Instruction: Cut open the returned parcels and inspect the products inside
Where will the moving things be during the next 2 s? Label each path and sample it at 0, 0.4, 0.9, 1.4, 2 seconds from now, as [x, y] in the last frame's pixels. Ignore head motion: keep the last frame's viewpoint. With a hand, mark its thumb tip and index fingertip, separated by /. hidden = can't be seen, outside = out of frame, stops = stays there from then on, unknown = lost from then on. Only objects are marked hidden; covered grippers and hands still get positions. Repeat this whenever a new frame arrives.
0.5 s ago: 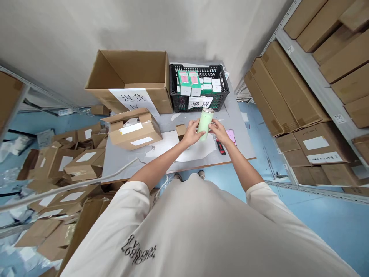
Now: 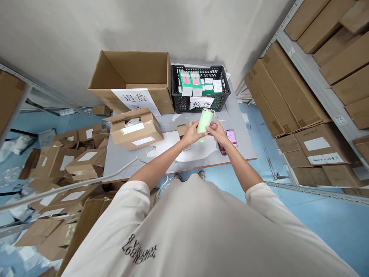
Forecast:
left hand: [208, 135]/[202, 122] [205, 132]/[201, 119] [205, 124]/[203, 121] [205, 125]/[202, 124] [203, 133]/[200, 119]
right hand: [207, 127]/[210, 125] [206, 128]/[206, 123] [207, 125]/[211, 127] [204, 127]/[209, 129] [198, 127]/[201, 112]

